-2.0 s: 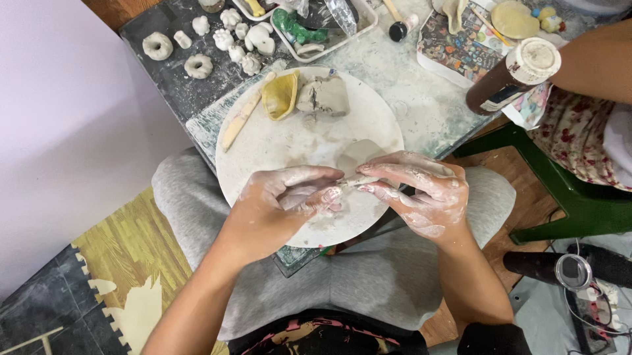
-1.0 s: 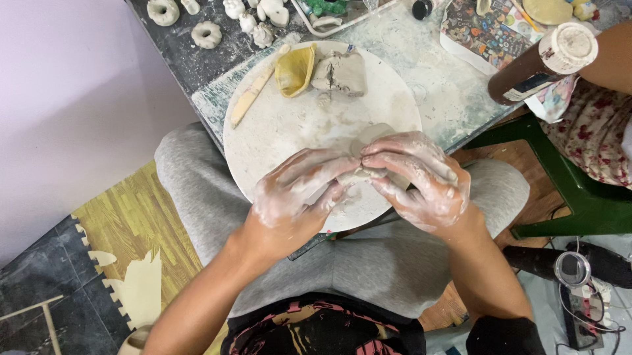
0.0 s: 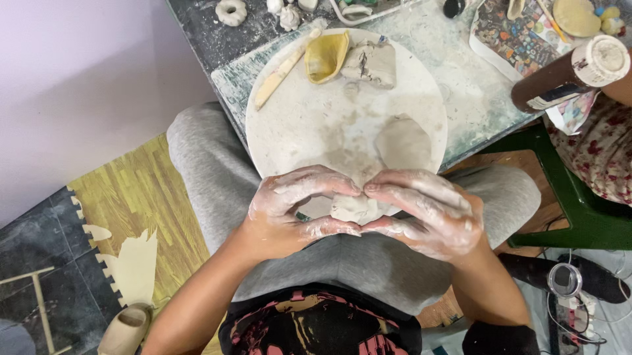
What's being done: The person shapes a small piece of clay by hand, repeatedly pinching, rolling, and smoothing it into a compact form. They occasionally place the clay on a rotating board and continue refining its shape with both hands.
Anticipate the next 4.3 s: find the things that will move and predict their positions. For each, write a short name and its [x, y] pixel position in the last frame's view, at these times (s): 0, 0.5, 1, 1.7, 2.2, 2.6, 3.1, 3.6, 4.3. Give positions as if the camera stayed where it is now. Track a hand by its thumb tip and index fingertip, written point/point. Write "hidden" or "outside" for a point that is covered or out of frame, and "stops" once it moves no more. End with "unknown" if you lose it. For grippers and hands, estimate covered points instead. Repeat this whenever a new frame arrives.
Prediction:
small flattened strip of grey clay: [355, 207] [354, 201] [361, 186] [367, 171] [357, 170] [354, 167] [353, 179] [343, 173] [366, 162]
left hand: [350, 235]/[353, 192] [347, 224]/[348, 181] [341, 191]/[348, 169] [348, 188]/[351, 165] [362, 189]/[358, 160] [352, 179]/[358, 155] [346, 200]/[359, 170] [357, 192]/[360, 162] [354, 181]/[359, 155]
right hand: [366, 220]/[372, 187] [375, 202]/[383, 181] [356, 208]/[364, 192] [379, 179]/[377, 160] [380, 175]/[383, 157] [371, 177]/[371, 156] [381, 185]/[390, 163] [385, 183]/[380, 159] [379, 175]/[385, 140]

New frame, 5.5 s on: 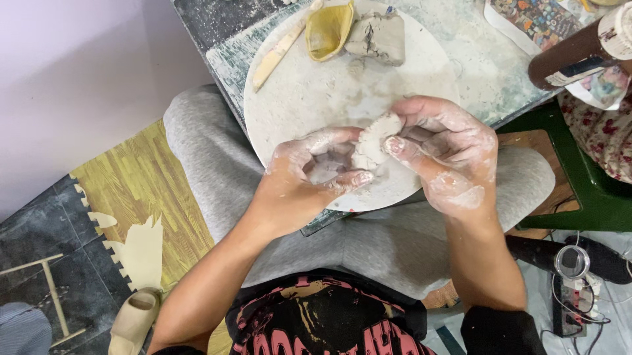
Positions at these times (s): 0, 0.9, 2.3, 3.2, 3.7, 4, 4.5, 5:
small flattened strip of grey clay: [374, 141] [390, 127] [374, 127] [364, 140] [366, 146] [367, 148] [379, 158] [392, 150]
left hand: [365, 182]/[366, 137] [366, 169]/[369, 143] [368, 145]/[369, 123] [351, 156]/[355, 118] [355, 161]/[359, 126] [359, 163]/[359, 133] [352, 157]/[354, 132] [383, 162]/[393, 129]
right hand: [392, 146]/[400, 110] [399, 149]/[417, 101] [389, 155]/[397, 134] [380, 165]/[396, 149] [390, 154]/[406, 138] [390, 152]/[400, 143] [367, 179]/[397, 147] [395, 143]/[400, 128]

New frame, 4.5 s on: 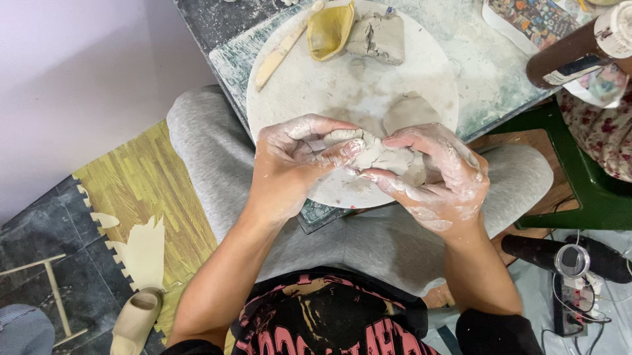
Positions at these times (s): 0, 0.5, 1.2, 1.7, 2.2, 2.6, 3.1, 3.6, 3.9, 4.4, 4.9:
small flattened strip of grey clay: [377, 156] [389, 147] [409, 101] [412, 104] [415, 100] [418, 100] [420, 92] [411, 109] [410, 101] [417, 101] [423, 101]
left hand: [350, 155]/[352, 130] [380, 159]/[390, 126] [391, 110]/[383, 95] [382, 108]/[382, 92] [385, 111]/[394, 85] [383, 124]/[404, 78] [385, 111]/[410, 65] [381, 118]/[382, 100] [392, 112]/[388, 91] [394, 108]/[390, 85] [394, 104]/[418, 79]
right hand: [365, 177]/[395, 144] [393, 141]/[397, 126] [425, 108]/[429, 89] [430, 114]/[422, 96] [428, 111]/[426, 89] [422, 109]/[423, 89] [423, 106]/[433, 78] [424, 108]/[441, 83] [425, 109]/[445, 100] [422, 105]/[442, 94] [419, 109]/[446, 81]

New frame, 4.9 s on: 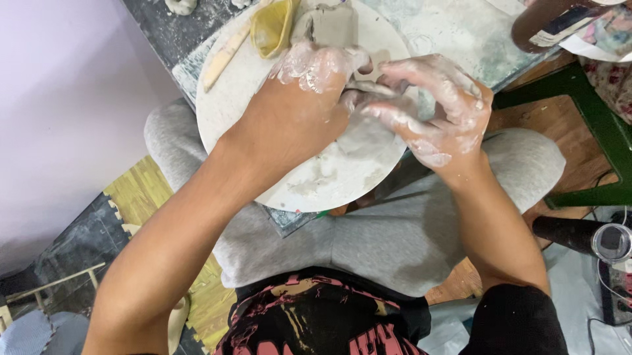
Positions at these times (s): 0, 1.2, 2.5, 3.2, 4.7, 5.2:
small flattened strip of grey clay: [370, 90] [369, 91] [349, 83] [352, 92] [211, 5] outside
left hand: [343, 96]/[363, 64] [322, 119]/[326, 90] [333, 98]/[317, 84] [329, 109]/[331, 89] outside outside
right hand: [365, 101]/[388, 65] [355, 105]/[360, 77] [372, 86]/[374, 70] [372, 97]/[375, 83] unknown

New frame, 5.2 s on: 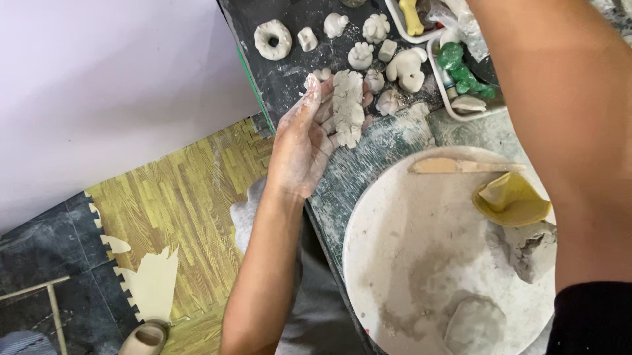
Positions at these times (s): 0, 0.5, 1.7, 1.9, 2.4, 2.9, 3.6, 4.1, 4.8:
small flattened strip of grey clay: [347, 108] [387, 148] [488, 290] [462, 337] outside [482, 336] [480, 348] [480, 338] [478, 318]
left hand: [313, 86]/[337, 76] [332, 110]/[396, 101] [467, 296]/[476, 248] [474, 320]/[480, 277] outside/[514, 313] [481, 329]/[496, 321] [481, 340]/[508, 338] [478, 336]/[503, 316] [475, 331]/[489, 307]

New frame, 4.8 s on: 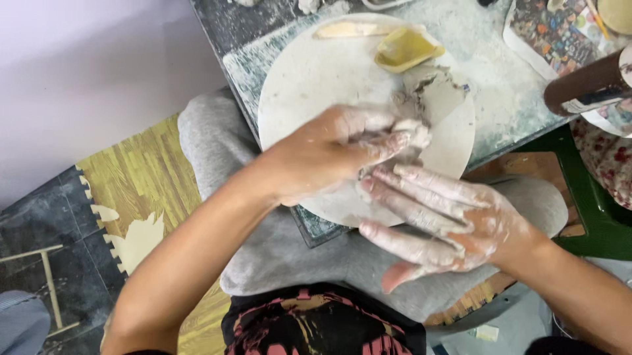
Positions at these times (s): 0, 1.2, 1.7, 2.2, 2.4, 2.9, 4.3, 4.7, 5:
small flattened strip of grey clay: [403, 144] [404, 141] [388, 152] [391, 150] [388, 149] [387, 156] [379, 160] stops
left hand: [395, 149]/[417, 137] [405, 144]/[418, 140] [386, 99]/[393, 107] [380, 100]/[404, 121] [382, 105]/[401, 124] [372, 99]/[388, 123] [376, 126]/[398, 155] [379, 130]/[392, 128] [374, 131]/[385, 130]
right hand: [382, 279]/[370, 205] [395, 264]/[388, 195] [374, 277]/[368, 168] [391, 288]/[377, 193] [386, 304]/[374, 196] [406, 299]/[406, 221] [394, 289]/[379, 229] [386, 298]/[372, 225] [385, 297]/[369, 222]

